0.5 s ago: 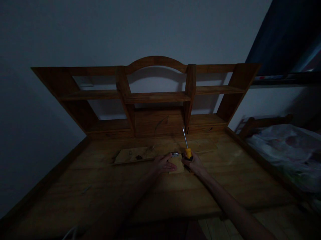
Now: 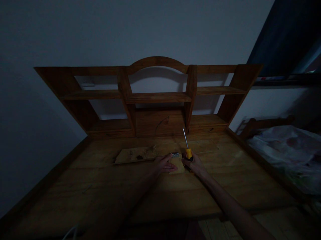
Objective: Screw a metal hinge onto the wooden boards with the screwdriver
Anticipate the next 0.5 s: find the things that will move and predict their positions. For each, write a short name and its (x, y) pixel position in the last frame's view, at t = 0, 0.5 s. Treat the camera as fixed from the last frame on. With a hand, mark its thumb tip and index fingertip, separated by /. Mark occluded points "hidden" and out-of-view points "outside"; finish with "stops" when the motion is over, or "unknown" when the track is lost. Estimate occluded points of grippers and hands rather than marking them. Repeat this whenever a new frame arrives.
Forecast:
yellow and black screwdriver: (189, 153) (199, 148)
right hand: (183, 160)/(186, 158) (197, 150)/(198, 149)

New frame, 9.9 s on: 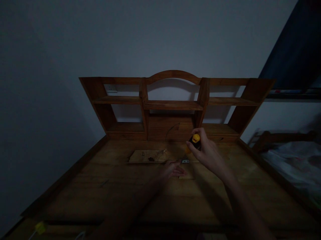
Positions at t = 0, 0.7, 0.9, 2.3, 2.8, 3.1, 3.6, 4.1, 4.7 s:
yellow and black screwdriver: (192, 145) (184, 145) (185, 144) (187, 144) stops
right hand: (190, 142)/(192, 135) (182, 141)/(180, 136) (183, 143)/(179, 134) (186, 141)/(183, 132) (187, 143)/(183, 133) (186, 142)/(182, 133) (185, 143)/(183, 133) stops

